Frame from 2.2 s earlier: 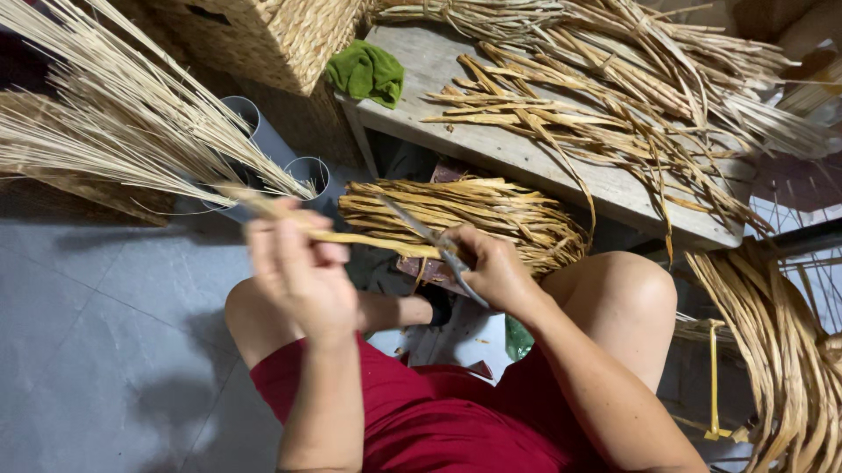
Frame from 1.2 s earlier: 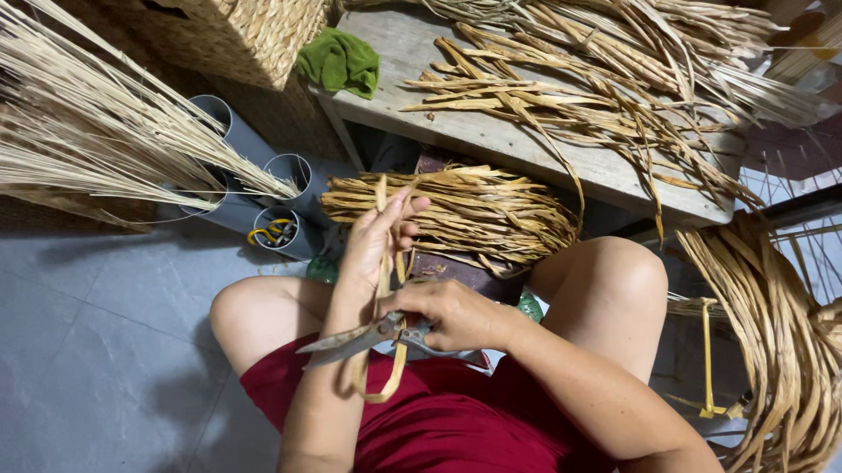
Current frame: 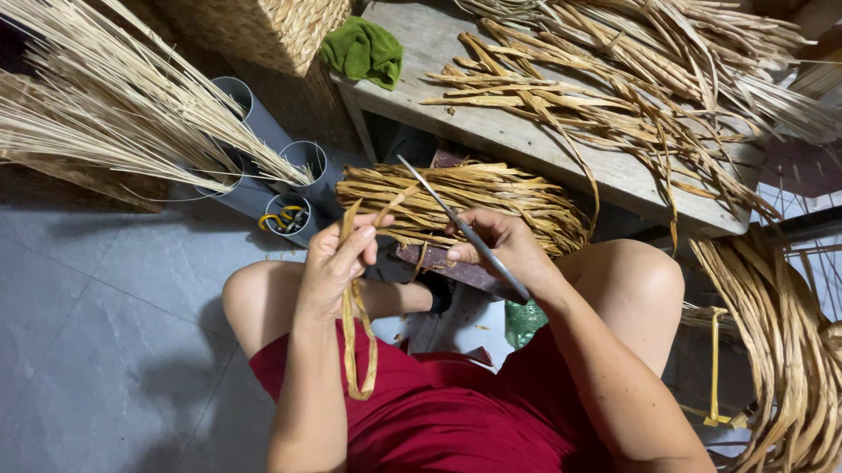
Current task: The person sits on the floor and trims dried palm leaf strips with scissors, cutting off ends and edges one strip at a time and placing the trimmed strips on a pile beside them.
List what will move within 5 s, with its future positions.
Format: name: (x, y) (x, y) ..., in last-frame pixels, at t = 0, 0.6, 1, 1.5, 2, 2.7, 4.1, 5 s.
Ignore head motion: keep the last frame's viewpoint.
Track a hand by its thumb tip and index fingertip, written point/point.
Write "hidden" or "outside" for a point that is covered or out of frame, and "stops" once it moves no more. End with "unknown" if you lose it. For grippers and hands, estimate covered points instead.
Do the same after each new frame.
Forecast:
large metal scissors: (466, 230) (536, 191) (748, 184) (777, 177) (747, 171) (741, 166) (657, 158) (509, 207)
yellowish dried leaf strip: (355, 335) (340, 238) (693, 49) hidden hidden hidden hidden hidden
thin tan dried leaf strip: hidden hidden hidden hidden hidden hidden (453, 187) (476, 216)
left hand: (369, 230)/(384, 219) (330, 179)/(330, 162) outside (517, 17)/(493, 17) unknown
right hand: (450, 258)/(449, 233) (513, 201)/(514, 190) (738, 195)/(716, 169) (769, 193)/(733, 169) (754, 188)/(713, 167) (745, 189)/(703, 174) (625, 165)/(625, 154) (486, 237)/(493, 205)

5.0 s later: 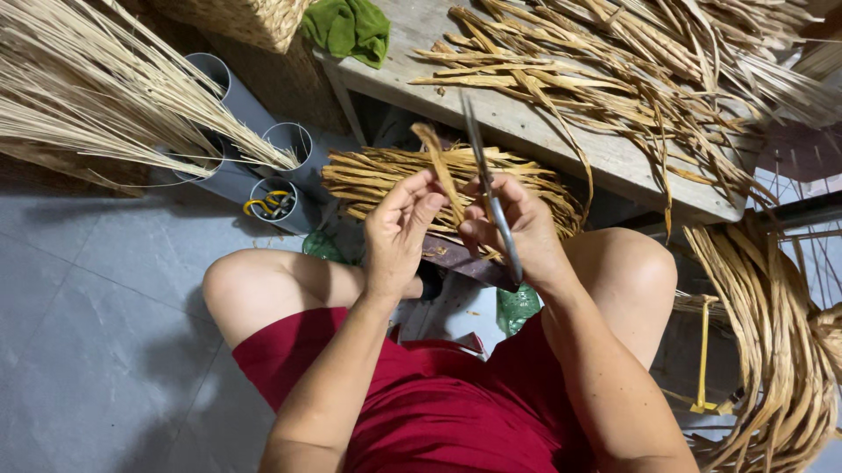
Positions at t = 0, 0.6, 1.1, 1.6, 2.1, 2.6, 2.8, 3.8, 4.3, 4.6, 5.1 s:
large metal scissors: (491, 194) (473, 219) (464, 220) (418, 240) (427, 243) (397, 278) (458, 210) (469, 198) (626, 194) (731, 182) (727, 166)
thin tan dried leaf strip: (455, 204) (410, 240) (405, 240) (390, 241) (401, 318) (427, 319) (375, 269) (353, 213) (539, 45) hidden hidden
left hand: (436, 197)/(440, 178) (403, 194)/(400, 188) (398, 197)/(395, 186) (279, 202)/(286, 196) (296, 192)/(310, 185) (394, 184)/(409, 175) (369, 187)/(383, 181) (371, 211)/(367, 199) outside unknown
right hand: (466, 226)/(474, 192) (459, 253)/(463, 205) (448, 253)/(453, 217) (424, 259)/(420, 225) (440, 253)/(439, 219) (422, 290)/(400, 256) (449, 244)/(456, 197) (448, 225)/(461, 189) (571, 230)/(586, 179) (688, 211)/(679, 170) (699, 197)/(677, 163)

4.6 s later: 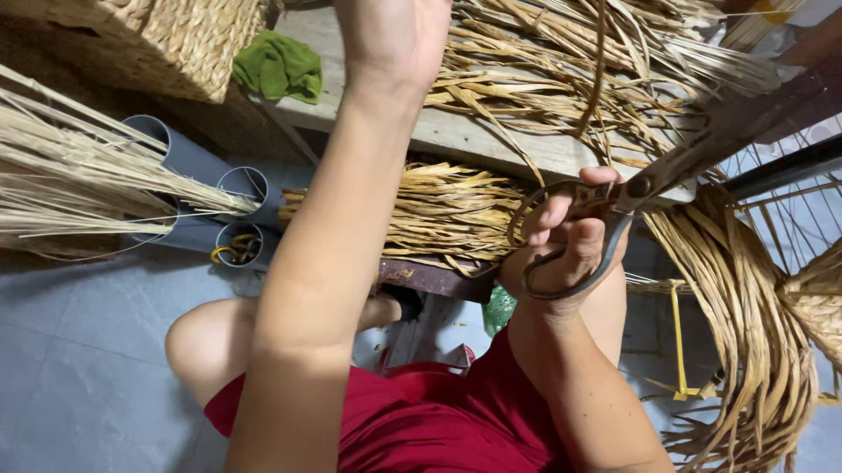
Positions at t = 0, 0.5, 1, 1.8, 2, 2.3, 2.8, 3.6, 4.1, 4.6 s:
large metal scissors: (634, 191) (633, 171) (587, 161) (553, 165) (523, 170) (473, 187) (425, 204) (382, 251) (388, 248) (402, 251)
brown-tipped dried leaf strip: hidden hidden (383, 184) (383, 188) (381, 189) (374, 219) (382, 223) (337, 262) (352, 278) (346, 278)
right hand: (595, 227)/(591, 181) (610, 207)/(592, 171) (572, 192)/(554, 162) (539, 185)/(526, 164) (509, 183)/(496, 166) (440, 210)/(448, 186) (416, 243)/(416, 205) (385, 286)/(380, 249) (379, 294)/(390, 229) (394, 297)/(399, 228)

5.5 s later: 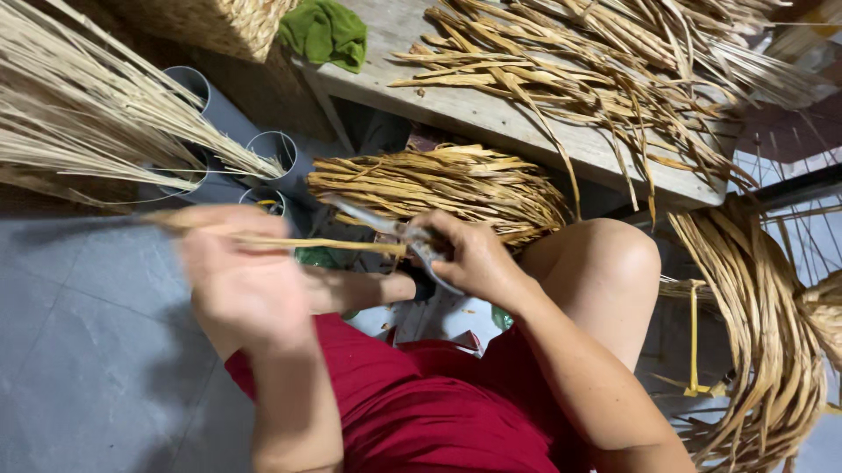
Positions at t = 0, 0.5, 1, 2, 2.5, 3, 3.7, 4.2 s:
large metal scissors: (410, 238) (407, 262) (377, 315) (405, 242) (377, 262) (401, 305) (612, 392) (668, 376)
brown-tipped dried leaf strip: (368, 247) (383, 360) (400, 351) (391, 321) (383, 362) (334, 380) (347, 373) (385, 355)
left hand: (204, 245)/(205, 221) (361, 205)/(382, 204) (377, 171)/(392, 157) (328, 218)/(317, 215) (313, 279)/(311, 268) (325, 318)/(327, 309) (344, 318)/(351, 309) (392, 311)/(398, 302)
right hand: (434, 264)/(417, 227) (421, 274)/(414, 236) (404, 329)/(375, 301) (409, 279)/(401, 233) (392, 300)/(387, 257) (406, 352)/(401, 300) (602, 414)/(619, 373) (645, 373)/(670, 358)

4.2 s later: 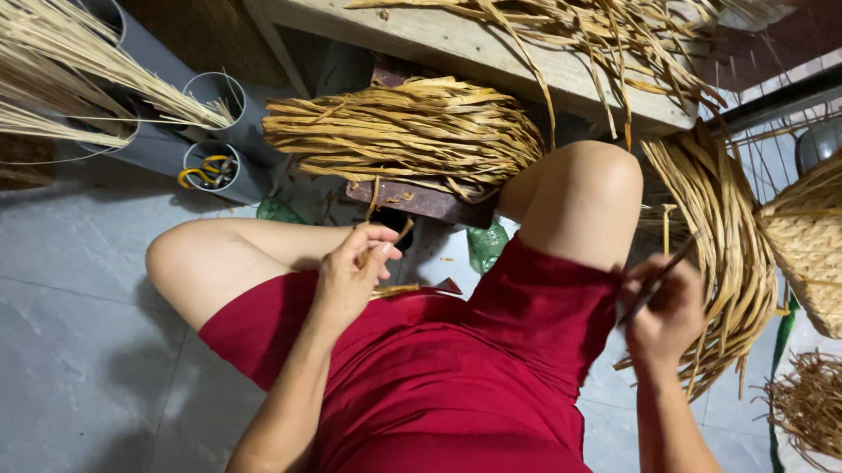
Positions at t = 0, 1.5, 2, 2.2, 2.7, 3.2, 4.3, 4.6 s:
large metal scissors: (655, 282) (766, 59) (731, 55) (708, 53) (707, 58) stops
wide tan dried leaf strip: hidden hidden hidden hidden hidden hidden (408, 182) (391, 125)
right hand: (633, 283)/(657, 265) (732, 58)/(750, 48) (712, 59)/(717, 47) (687, 68)/(688, 61) (687, 71)/(688, 60) (681, 71)/(682, 62) stops

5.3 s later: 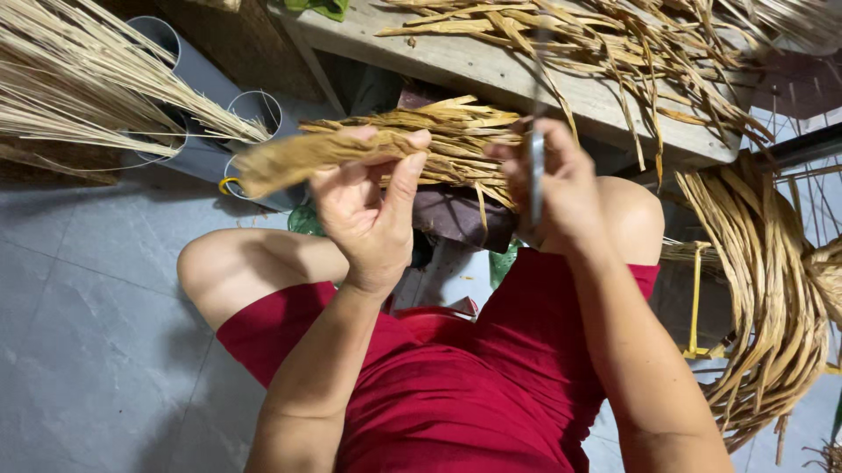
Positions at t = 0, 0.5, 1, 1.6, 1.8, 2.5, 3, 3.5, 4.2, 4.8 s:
large metal scissors: (537, 138) (450, 193) (460, 169) (466, 193) (462, 200) (452, 204) (454, 203) (453, 206) (427, 223) (423, 277)
wide tan dried leaf strip: (362, 147) (298, 192) (347, 224) (430, 246) (427, 249) (430, 242) (438, 237) (437, 237) (401, 231) (399, 311)
left hand: (412, 160)/(370, 132) (163, 174)/(161, 134) (311, 188)/(317, 168) (418, 199)/(424, 185) (426, 198)/(426, 194) (402, 198)/(407, 192) (419, 204)/(413, 188) (416, 204)/(410, 186) (326, 211)/(329, 206) (386, 194)/(392, 194)
right hand: (507, 165)/(518, 132) (455, 217)/(451, 193) (461, 200)/(465, 161) (452, 240)/(462, 172) (452, 244)/(459, 178) (444, 250)/(448, 184) (443, 245)/(454, 180) (444, 244)/(457, 187) (436, 250)/(429, 211) (428, 279)/(414, 252)

